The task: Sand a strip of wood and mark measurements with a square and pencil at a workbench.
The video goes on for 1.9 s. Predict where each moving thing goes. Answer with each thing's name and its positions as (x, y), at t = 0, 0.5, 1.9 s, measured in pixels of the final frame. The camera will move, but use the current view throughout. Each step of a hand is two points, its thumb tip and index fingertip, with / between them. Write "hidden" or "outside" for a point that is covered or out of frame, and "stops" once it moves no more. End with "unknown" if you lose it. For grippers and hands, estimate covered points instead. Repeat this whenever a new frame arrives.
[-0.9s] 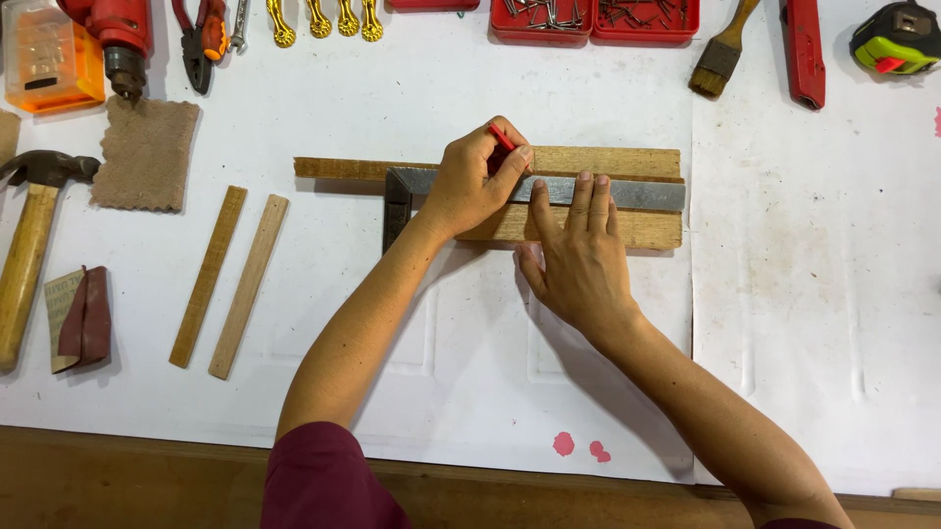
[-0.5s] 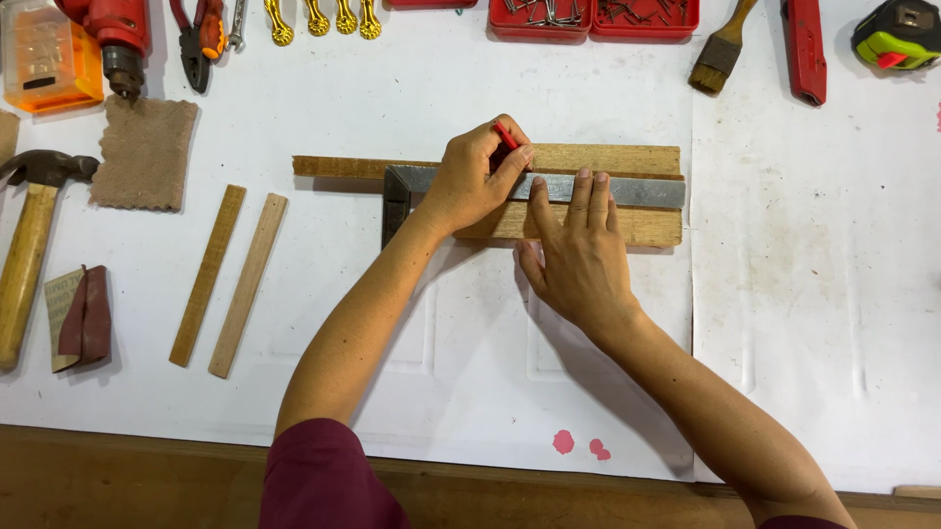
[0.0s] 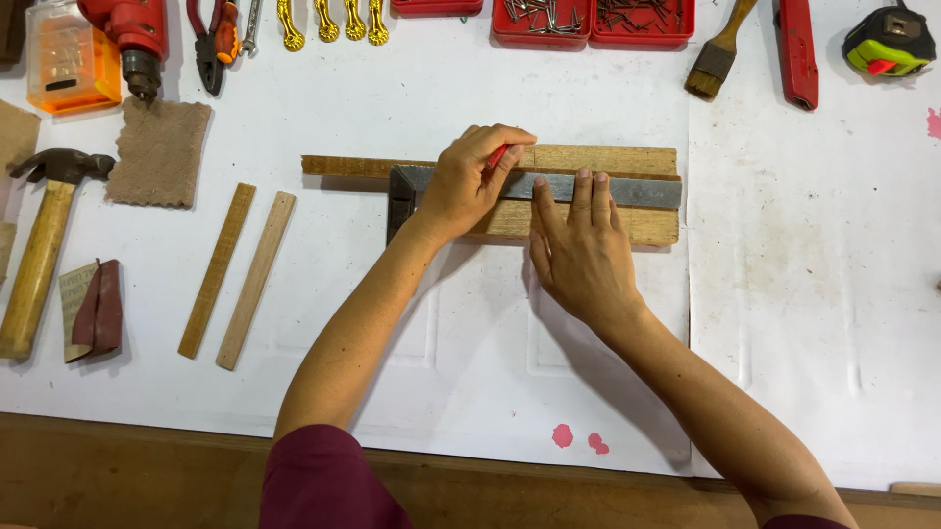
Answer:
metal try square: (518, 188) (519, 195) (534, 227)
red pencil: (497, 156) (513, 197) (522, 220)
left hand: (524, 152)/(529, 145) (513, 200)/(517, 182) (515, 239)/(528, 221)
right hand: (535, 232)/(543, 181) (559, 207)/(563, 177) (587, 236)/(564, 198)

